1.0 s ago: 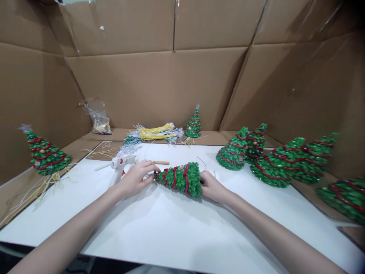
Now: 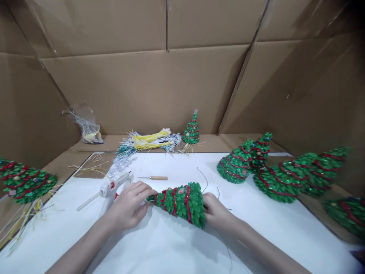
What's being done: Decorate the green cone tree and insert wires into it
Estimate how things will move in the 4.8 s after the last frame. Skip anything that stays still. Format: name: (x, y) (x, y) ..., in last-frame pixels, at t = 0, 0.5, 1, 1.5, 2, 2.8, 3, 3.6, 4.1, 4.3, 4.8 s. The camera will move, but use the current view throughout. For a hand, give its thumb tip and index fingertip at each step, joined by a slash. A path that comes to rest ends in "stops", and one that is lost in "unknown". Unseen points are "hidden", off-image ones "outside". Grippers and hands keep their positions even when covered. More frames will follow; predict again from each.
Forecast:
left hand: (147, 204)/(157, 197) (148, 201)/(156, 199) (149, 203)/(156, 200) (151, 207)/(155, 201) (152, 208)/(151, 204) (152, 210)/(151, 206) stops
right hand: (198, 212)/(202, 215) (196, 210)/(194, 221) (195, 209)/(194, 220) (195, 209)/(199, 215) (193, 209)/(184, 203) (192, 210)/(187, 209) (191, 212)/(186, 209) (192, 209)/(188, 209) (193, 210)/(189, 211) stops

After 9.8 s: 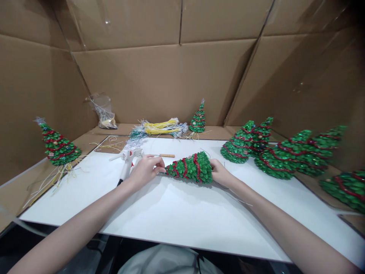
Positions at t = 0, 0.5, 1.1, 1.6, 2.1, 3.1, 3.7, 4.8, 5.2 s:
left hand: (163, 168)/(162, 171) (165, 168)/(162, 170) (165, 169)/(163, 170) (166, 170)/(165, 169) (165, 170)/(165, 169) (163, 170)/(167, 170) (165, 170)/(166, 170) (160, 168)/(165, 164) (127, 189)/(126, 191)

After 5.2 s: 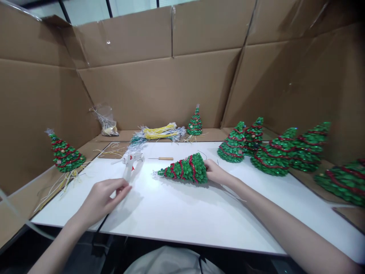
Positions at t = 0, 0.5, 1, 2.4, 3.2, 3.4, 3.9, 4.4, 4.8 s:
white hot glue gun: (130, 158) (130, 159) (127, 163) (139, 192) stops
left hand: (128, 189)/(127, 192) (131, 173)/(129, 170) (132, 171)/(135, 169) (131, 195)/(141, 191) stops
right hand: (197, 173)/(195, 174) (197, 173)/(196, 175) (197, 173)/(190, 172) (203, 172)/(203, 174) (206, 168)/(208, 170) (207, 167)/(213, 169) (212, 173)/(213, 173) (212, 179)/(211, 178) (209, 173)/(214, 174)

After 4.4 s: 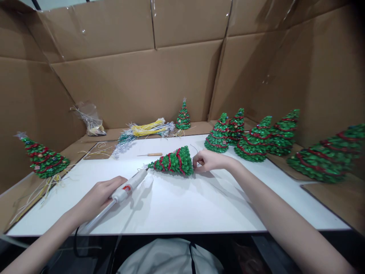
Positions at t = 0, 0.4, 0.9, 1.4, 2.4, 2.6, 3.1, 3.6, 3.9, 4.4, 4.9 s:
right hand: (197, 171)/(197, 170) (194, 165)/(200, 166) (189, 164)/(187, 167) (188, 166)/(183, 168) (187, 166)/(182, 169) (187, 166)/(184, 169) (187, 167)/(180, 168) (188, 166)/(183, 169) (187, 166)/(181, 168) stops

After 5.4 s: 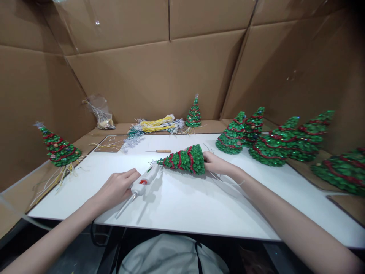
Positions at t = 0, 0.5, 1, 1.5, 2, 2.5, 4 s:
white hot glue gun: (141, 183) (141, 183) (141, 183) (141, 184) (141, 184) (140, 185) (114, 168)

